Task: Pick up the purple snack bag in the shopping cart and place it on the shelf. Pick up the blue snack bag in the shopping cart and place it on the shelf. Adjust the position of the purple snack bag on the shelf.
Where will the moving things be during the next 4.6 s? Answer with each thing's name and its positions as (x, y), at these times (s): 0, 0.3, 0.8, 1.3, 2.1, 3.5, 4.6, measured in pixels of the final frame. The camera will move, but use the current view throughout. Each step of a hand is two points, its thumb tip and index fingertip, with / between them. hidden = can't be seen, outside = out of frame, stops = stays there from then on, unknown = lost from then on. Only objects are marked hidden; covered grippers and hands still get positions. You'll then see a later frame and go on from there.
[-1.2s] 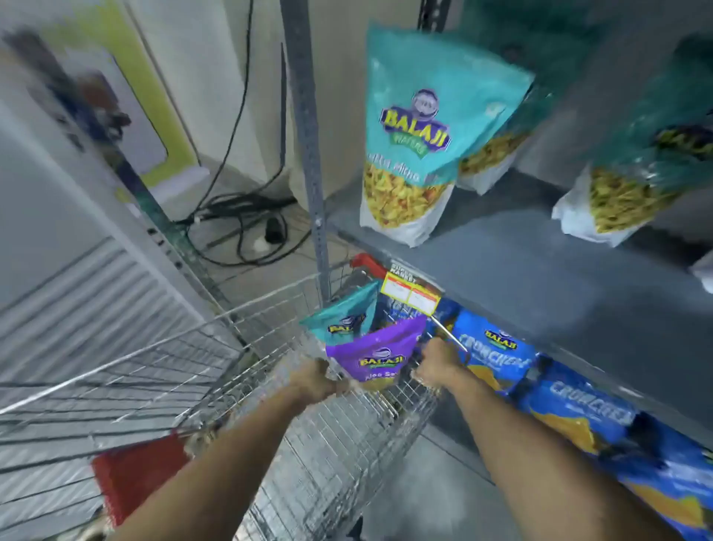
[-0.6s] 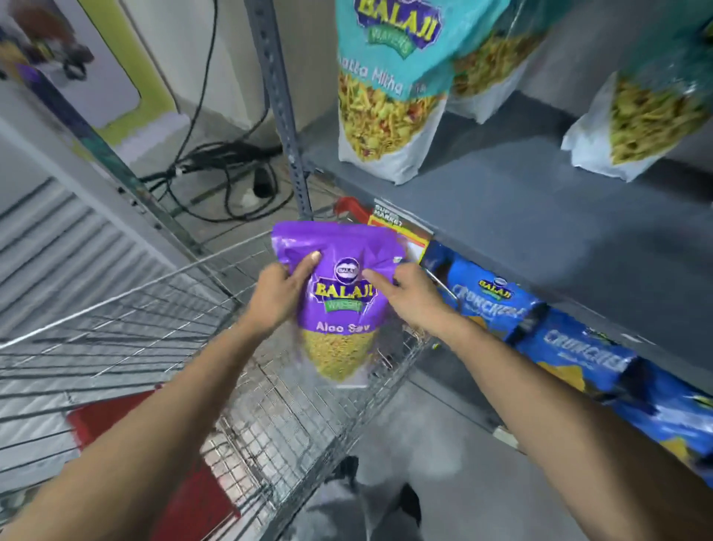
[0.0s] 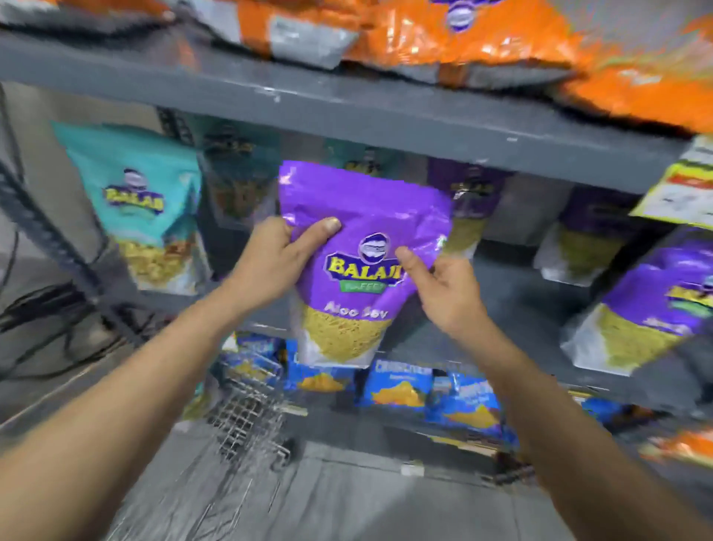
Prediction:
purple Balaji Aloo Sev snack bag: (356, 268) (494, 249) (509, 249) stops
teal-blue Balaji snack bag: (200, 398) (200, 398) (200, 398) (156, 384) (83, 418) (327, 213) (312, 234)
left hand: (334, 222)/(329, 252) (485, 199)/(461, 228) (416, 249)/(412, 244) (121, 433)/(119, 445) (37, 397)/(68, 416) (287, 177)/(284, 172) (278, 283)/(271, 265)
right hand: (398, 249)/(414, 291) (540, 228)/(557, 256) (528, 269)/(573, 267) (192, 393)/(203, 388) (126, 404)/(128, 389) (379, 200)/(388, 196) (300, 309)/(330, 269)

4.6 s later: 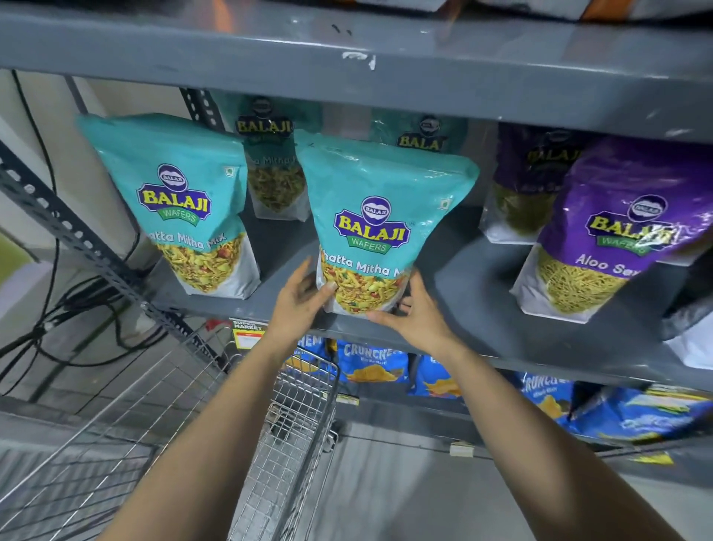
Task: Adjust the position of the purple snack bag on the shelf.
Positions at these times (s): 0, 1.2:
purple Balaji Aloo Sev snack bag: (615, 231) (607, 256)
teal-blue Balaji snack bag: (372, 228) (356, 229)
left hand: (336, 285)/(323, 262) (550, 327)/(523, 304)
right hand: (364, 315)/(392, 265) (576, 338)/(592, 307)

